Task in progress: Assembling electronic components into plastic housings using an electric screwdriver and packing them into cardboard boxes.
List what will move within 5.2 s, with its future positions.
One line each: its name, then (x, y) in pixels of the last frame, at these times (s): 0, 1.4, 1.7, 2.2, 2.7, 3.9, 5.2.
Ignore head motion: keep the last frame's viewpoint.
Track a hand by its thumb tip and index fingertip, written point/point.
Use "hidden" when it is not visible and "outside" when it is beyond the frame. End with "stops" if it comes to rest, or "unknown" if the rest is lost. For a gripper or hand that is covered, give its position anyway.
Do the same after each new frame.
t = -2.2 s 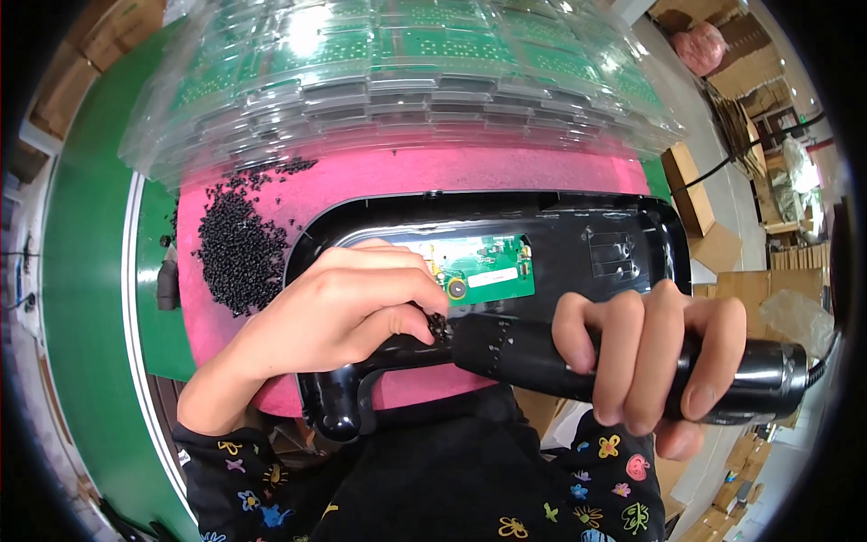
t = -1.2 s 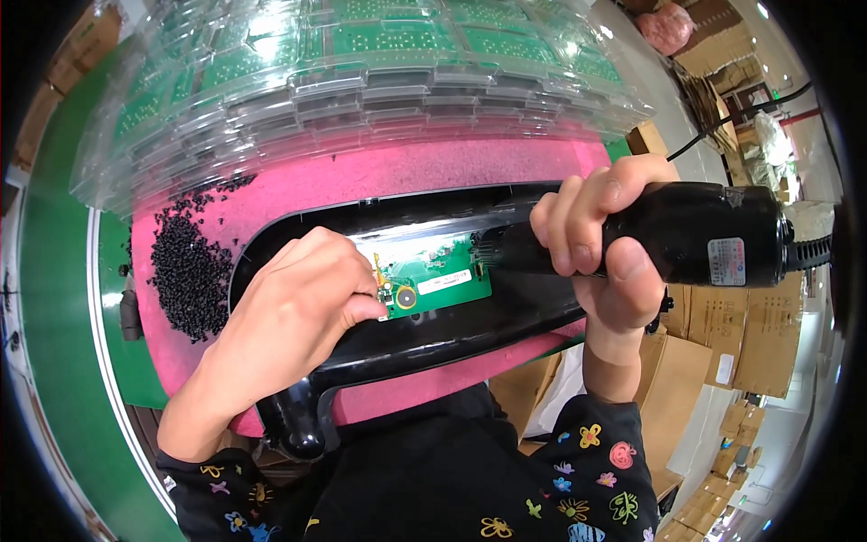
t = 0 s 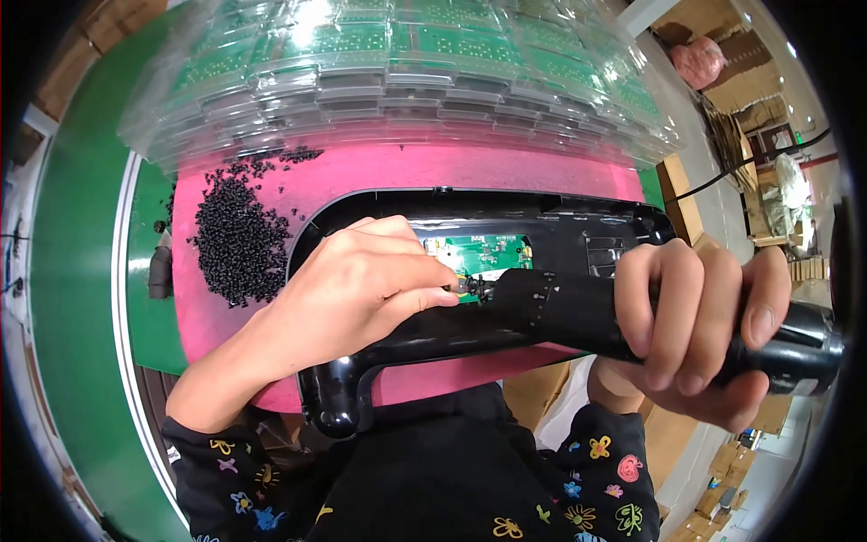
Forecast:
black electric screwdriver: (657, 322) (633, 241) (631, 218) (617, 181) (645, 305) (623, 299) (683, 310)
left hand: (440, 302)/(446, 281) (412, 256)/(415, 241) (412, 266)/(413, 254) (417, 268)/(411, 254) (431, 289)/(437, 268) (404, 283)/(397, 272) (441, 297)/(431, 289)
right hand: (739, 418)/(760, 321) (568, 235)/(567, 176) (504, 228)/(534, 174) (473, 240)/(492, 178) (683, 419)/(683, 290) (484, 410)/(492, 321) (722, 362)/(718, 294)

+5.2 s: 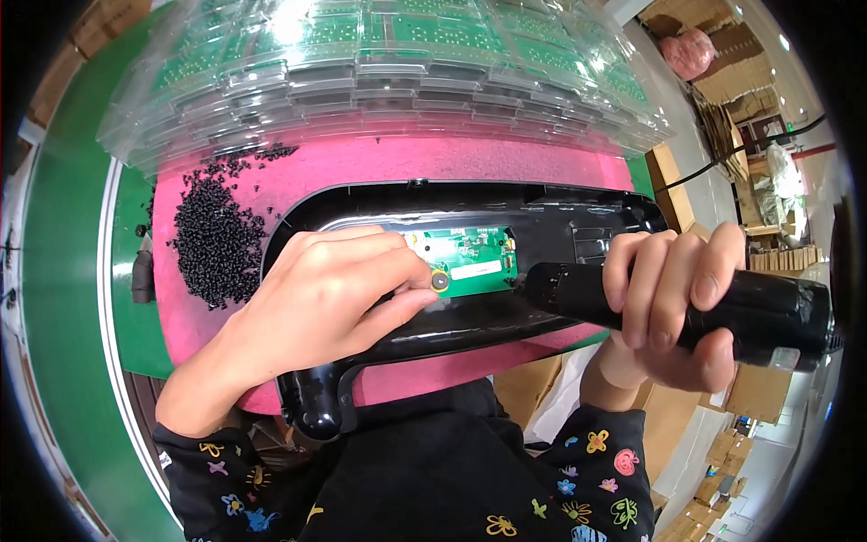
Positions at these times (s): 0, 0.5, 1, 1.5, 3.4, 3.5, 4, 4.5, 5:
black electric screwdriver: (677, 305) (664, 288) (664, 300) (657, 275) (611, 167) stops
white foam wrapping bag: hidden hidden hidden hidden (564, 372) (560, 372) (580, 366) (647, 418) outside
left hand: (421, 294)/(409, 286) (413, 290)/(404, 280) (408, 279)/(398, 273) (357, 218)/(361, 179) unknown
right hand: (720, 366)/(716, 291) (646, 342)/(647, 263) (640, 361)/(636, 281) (617, 326)/(629, 266) (530, 398)/(532, 398) (527, 393)/(528, 392) (588, 352)/(585, 348) (730, 442)/(730, 445) unknown

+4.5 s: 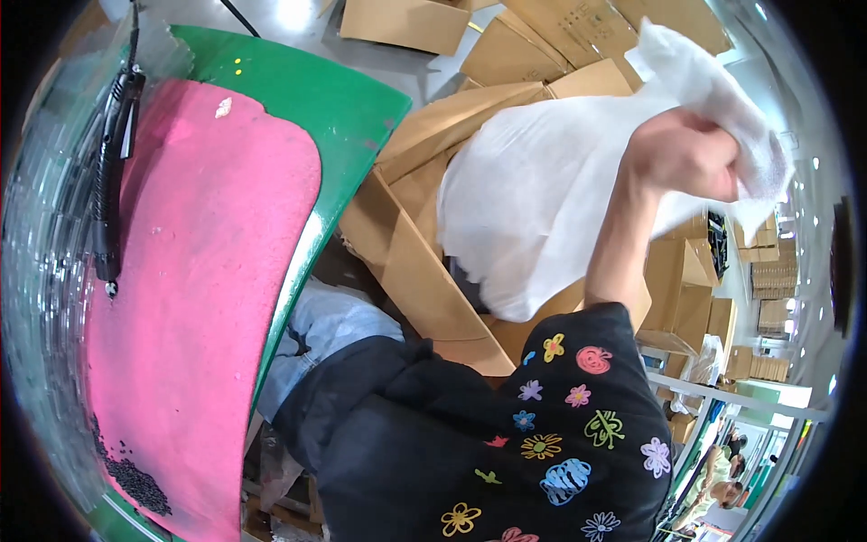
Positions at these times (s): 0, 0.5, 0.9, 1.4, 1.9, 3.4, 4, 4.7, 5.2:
white foam wrapping bag: (569, 183) (594, 393) (589, 458) hidden hidden (600, 408) stops
clear plastic liner bag: (625, 393) (625, 393) (625, 393) (625, 393) (625, 393) (602, 413) (594, 422) (604, 416) (627, 418)

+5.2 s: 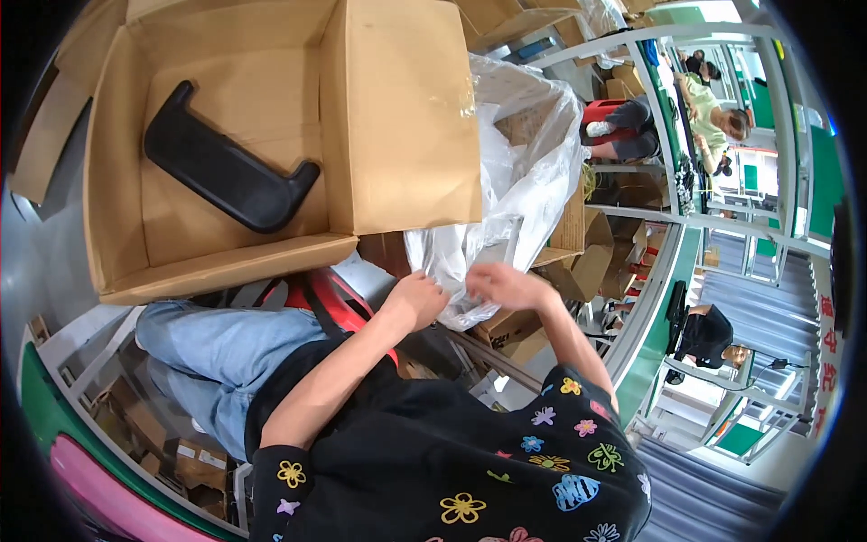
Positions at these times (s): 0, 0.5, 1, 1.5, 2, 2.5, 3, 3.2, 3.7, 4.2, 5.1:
black plastic housing: (224, 169) (224, 169) (224, 169) (224, 169) (224, 169) (224, 169) (220, 177) (211, 149) hidden (92, 406) (187, 530)
clear plastic liner bag: (522, 190) (538, 193) (514, 191) (507, 195) (513, 203) (494, 205) hidden hidden hidden hidden hidden
left hand: (430, 306)/(434, 300) (449, 314)/(457, 297) (431, 316)/(438, 301) (413, 320)/(420, 299) (404, 306)/(405, 292) (387, 295)/(379, 283) (257, 307)/(256, 298) (248, 281)/(248, 276) (257, 427)/(253, 410) outside outside
right hand: (471, 284)/(471, 289) (593, 250)/(599, 245) (583, 244)/(576, 242) (508, 252)/(514, 248) (466, 278)/(477, 264) (439, 329)/(436, 319) (279, 207)/(277, 182) (284, 189)/(287, 167) (210, 128)/(217, 49) (74, 384)/(72, 407) outside

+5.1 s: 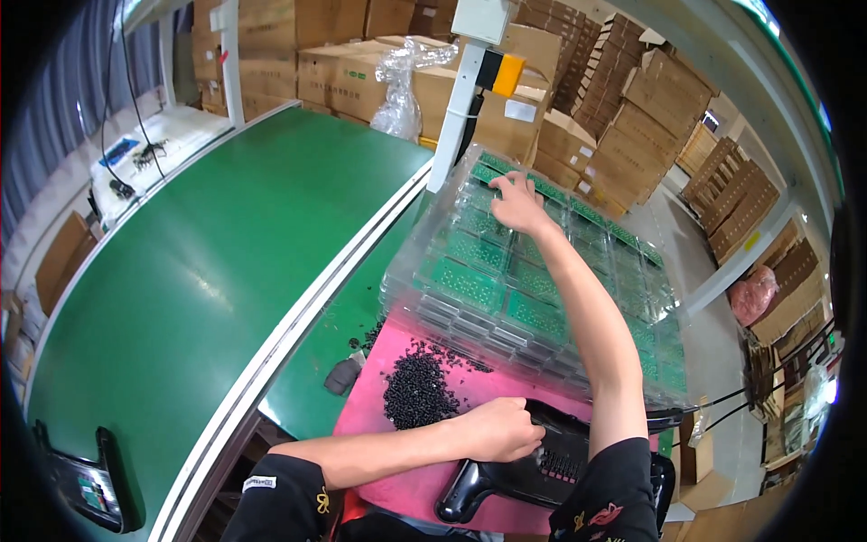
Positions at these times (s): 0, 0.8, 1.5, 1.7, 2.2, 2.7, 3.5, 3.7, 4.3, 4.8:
green circuit board: (504, 173) (588, 402) (548, 519) (553, 518) (561, 460) stops
left hand: (536, 444)/(521, 438) (529, 417)/(574, 389) (513, 522)/(557, 487) (513, 519)/(550, 487) (522, 467)/(554, 434) (518, 469)/(554, 436) (525, 473)/(553, 436) (545, 447)/(557, 418) (474, 397)/(468, 394) (492, 377)/(490, 374)
right hand: (495, 205)/(493, 184) (602, 392)/(599, 384) (579, 522)/(580, 508) (573, 538)/(586, 505) (571, 485)/(593, 452) (571, 487)/(592, 453) (575, 489)/(595, 454) (574, 489)/(607, 441) (680, 408)/(697, 399) (698, 412)/(689, 393)

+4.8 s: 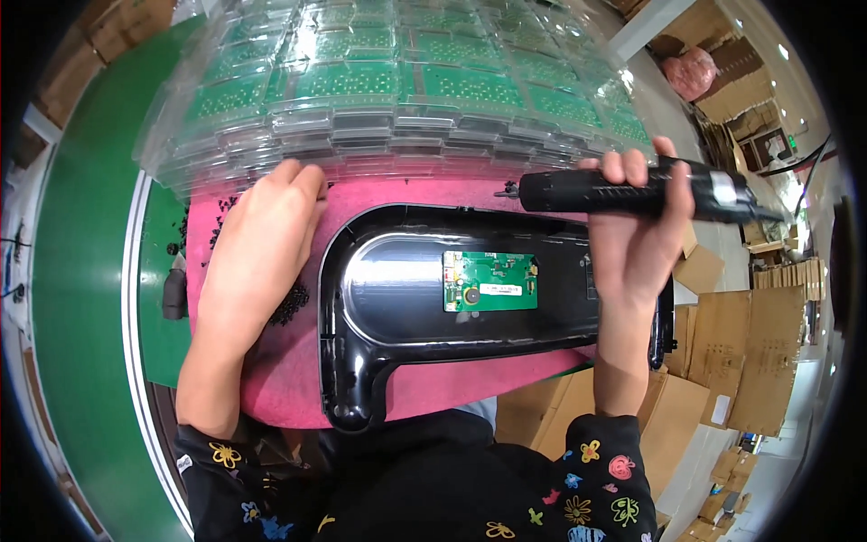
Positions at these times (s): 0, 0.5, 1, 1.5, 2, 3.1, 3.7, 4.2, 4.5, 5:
black electric screwdriver: (630, 191) (638, 278) (641, 307) (664, 252) (655, 232) (634, 301) (626, 274) (611, 227) (595, 197) (601, 251)
left hand: (315, 200)/(312, 197) (442, 267)/(441, 251) (445, 283)/(451, 265) (427, 294)/(425, 280) (431, 306)/(433, 292) (455, 311)/(448, 287) (432, 255)/(442, 250) (428, 263)/(414, 259) (420, 276)/(417, 264) (424, 287)/(418, 275)
right hand: (687, 171)/(660, 139) (744, 324)/(737, 250) (722, 359)/(724, 286) (640, 243)/(650, 216) (625, 230)/(620, 209) (720, 338)/(713, 269) (683, 289)/(655, 208) (562, 225)/(555, 187) (516, 213)/(510, 174) (587, 251)/(563, 211)

